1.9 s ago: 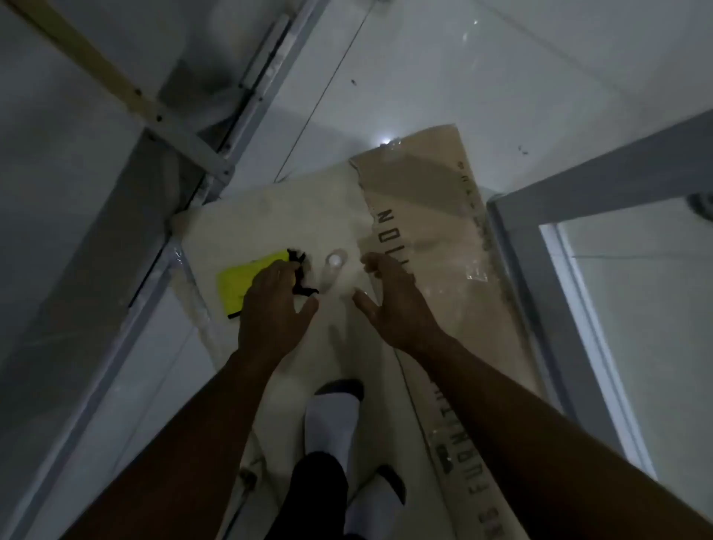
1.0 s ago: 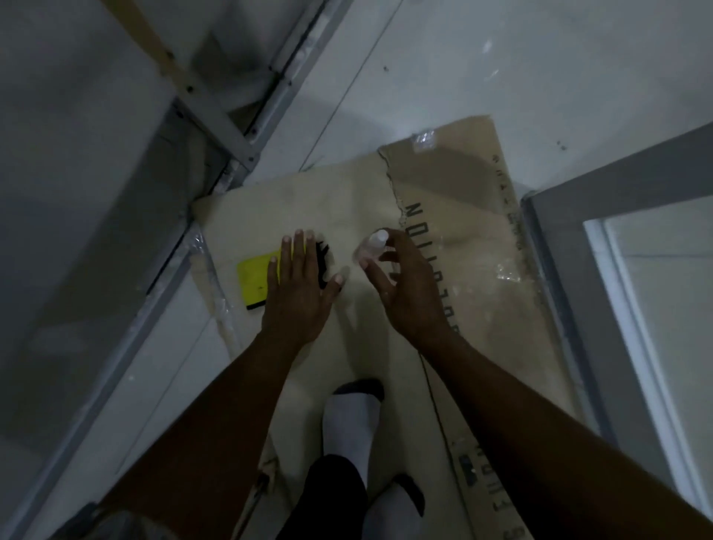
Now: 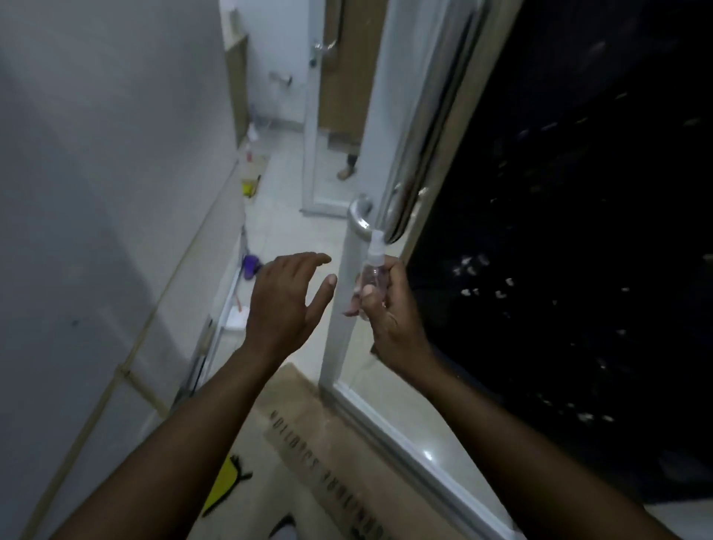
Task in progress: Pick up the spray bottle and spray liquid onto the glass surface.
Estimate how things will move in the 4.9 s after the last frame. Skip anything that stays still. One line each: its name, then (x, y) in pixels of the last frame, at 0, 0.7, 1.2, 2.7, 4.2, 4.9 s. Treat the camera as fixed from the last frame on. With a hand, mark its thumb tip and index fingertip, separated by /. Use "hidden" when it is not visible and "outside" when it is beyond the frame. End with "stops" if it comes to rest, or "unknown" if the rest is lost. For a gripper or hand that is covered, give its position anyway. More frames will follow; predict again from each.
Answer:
small clear spray bottle: (374, 273) outside hidden hidden hidden outside
left hand: (330, 276)/(325, 262) outside outside outside outside outside
right hand: (360, 280)/(363, 269) outside unknown

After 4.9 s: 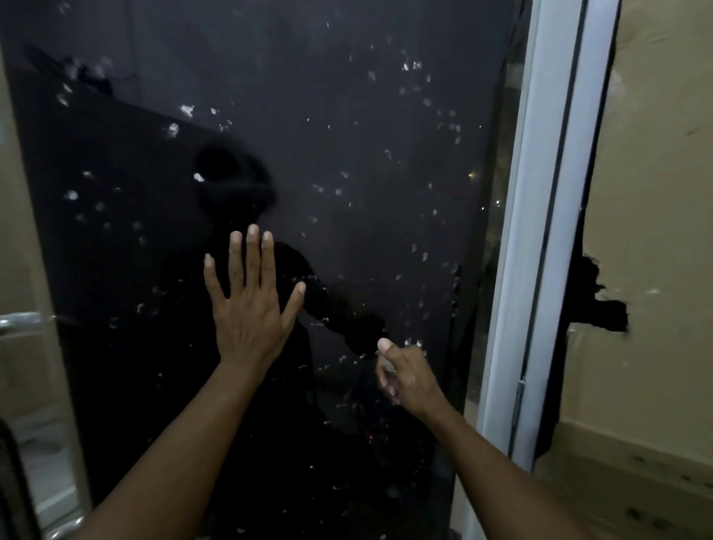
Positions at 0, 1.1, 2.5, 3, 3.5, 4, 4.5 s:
small clear spray bottle: (388, 367) (349, 475) outside outside outside outside outside
left hand: (297, 283)/(258, 235) (266, 363)/(221, 322) (236, 455)/(187, 423) (287, 480)/(237, 449) (266, 494)/(212, 460) (220, 511)/(153, 483) outside/(189, 538)
right hand: (380, 337)/(387, 389) (334, 446)/(355, 498) outside outside outside outside outside

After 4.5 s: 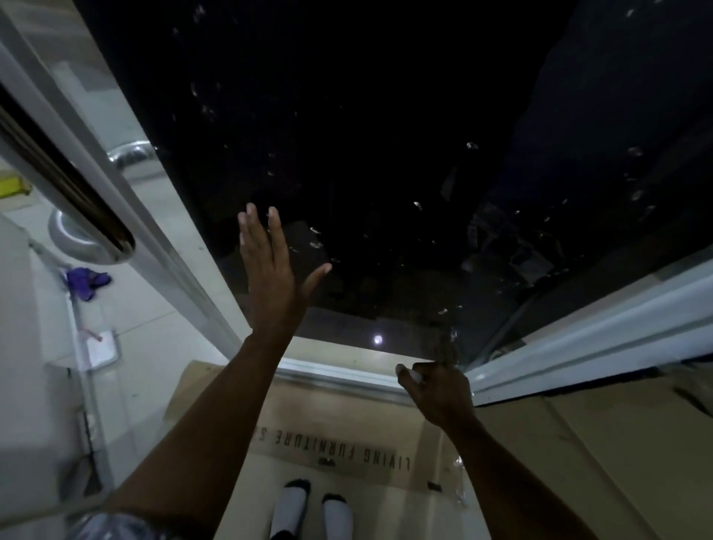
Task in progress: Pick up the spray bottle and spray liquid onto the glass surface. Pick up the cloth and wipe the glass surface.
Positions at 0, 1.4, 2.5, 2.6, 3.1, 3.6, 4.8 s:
small clear spray bottle: (416, 376) (198, 465) (192, 463) (190, 465) hidden hidden hidden
yellow and grey cloth: hidden (157, 515) (173, 512) (171, 512) (128, 508) (12, 512) hidden
left hand: (331, 256)/(262, 210) (196, 506)/(179, 501) (177, 500)/(180, 499) (166, 504)/(169, 503) (107, 507)/(116, 508) outside unknown
right hand: (399, 364)/(427, 395) (197, 466)/(191, 464) (191, 467)/(185, 451) (190, 465)/(184, 449) (132, 493)/(128, 491) (12, 477)/(19, 485) unknown

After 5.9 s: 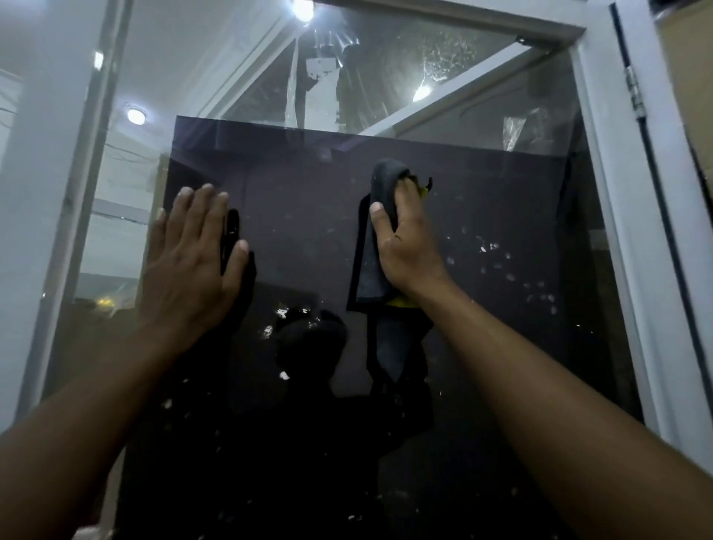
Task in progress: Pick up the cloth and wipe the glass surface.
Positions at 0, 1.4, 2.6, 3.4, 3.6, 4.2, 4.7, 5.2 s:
yellow and grey cloth: (390, 251) (353, 238) (287, 215) (357, 230) (416, 234) (484, 262) (441, 250) (533, 307)
left hand: (238, 242)/(216, 196) (180, 241)/(166, 197) (145, 241)/(144, 199) (293, 236)/(275, 186) (342, 234)/(321, 185) (365, 236)/(345, 192) stops
right hand: (376, 205)/(380, 185) (320, 215)/(325, 196) (243, 198)/(254, 184) (330, 197)/(341, 173) (401, 198)/(414, 179) (474, 221)/(486, 215) (415, 214)/(423, 200) (538, 259)/(555, 254)

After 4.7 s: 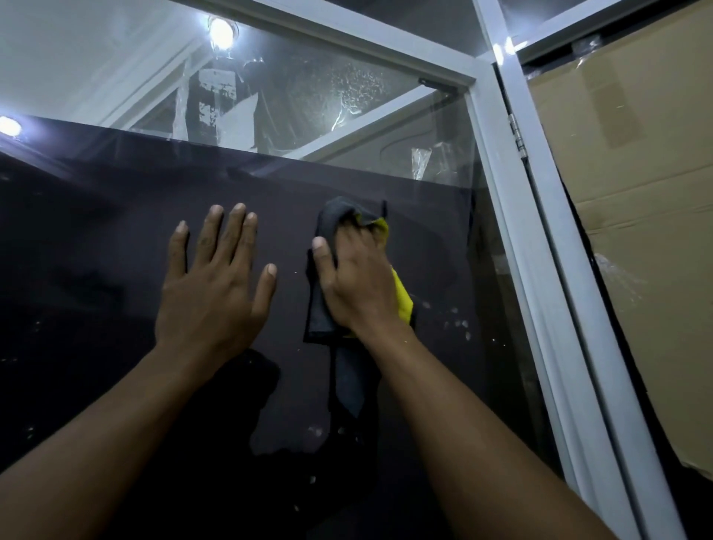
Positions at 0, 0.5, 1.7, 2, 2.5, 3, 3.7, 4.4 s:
yellow and grey cloth: (354, 278) (449, 333) (479, 380) (401, 379) (418, 369) (452, 369) (461, 402) (309, 436)
left hand: (265, 266)/(241, 216) (263, 264)/(240, 215) (269, 302)/(254, 252) (271, 306)/(257, 257) (270, 320)/(260, 270) (270, 335)/(264, 285) (263, 361)/(259, 310) (206, 400)/(208, 344)
right hand: (323, 240)/(334, 225) (450, 285)/(465, 279) (478, 332)/(492, 324) (369, 356)/(379, 341) (386, 345)/(394, 321) (420, 338)/(425, 325) (439, 367)/(448, 346) (255, 460)/(262, 409)

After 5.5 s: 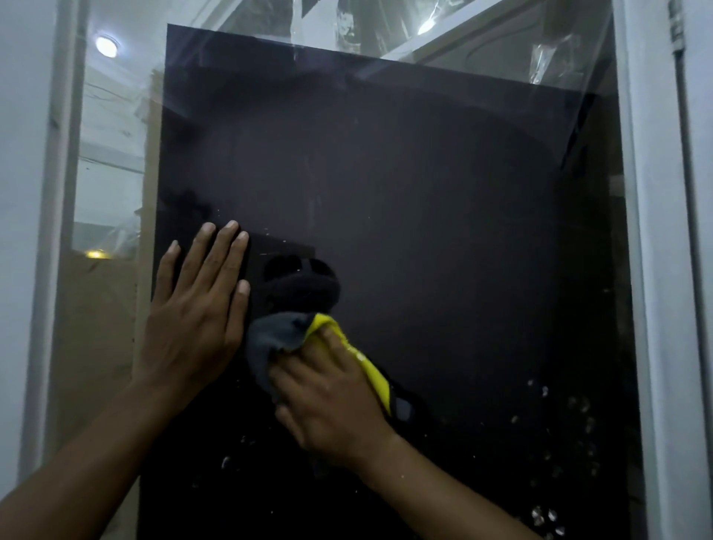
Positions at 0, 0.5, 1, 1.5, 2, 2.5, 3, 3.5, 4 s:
yellow and grey cloth: (312, 362) (401, 276) (279, 346) (341, 264) (260, 264) (265, 306) (233, 261) (232, 466) (297, 344)
left hand: (237, 282)/(232, 233) (212, 283)/(206, 233) (192, 272)/(186, 226) (192, 278)/(186, 230) (168, 267)/(153, 224) (153, 271)/(142, 223) (133, 264)/(128, 221) (185, 284)/(165, 230) (183, 303)/(176, 251)
right hand: (279, 407)/(271, 366) (364, 248)/(378, 220) (246, 397)/(233, 357) (298, 245)/(305, 213) (227, 299)/(215, 261) (237, 323)/(224, 303) (204, 298)/(191, 263) (196, 516)/(200, 519) (259, 351)/(256, 322)

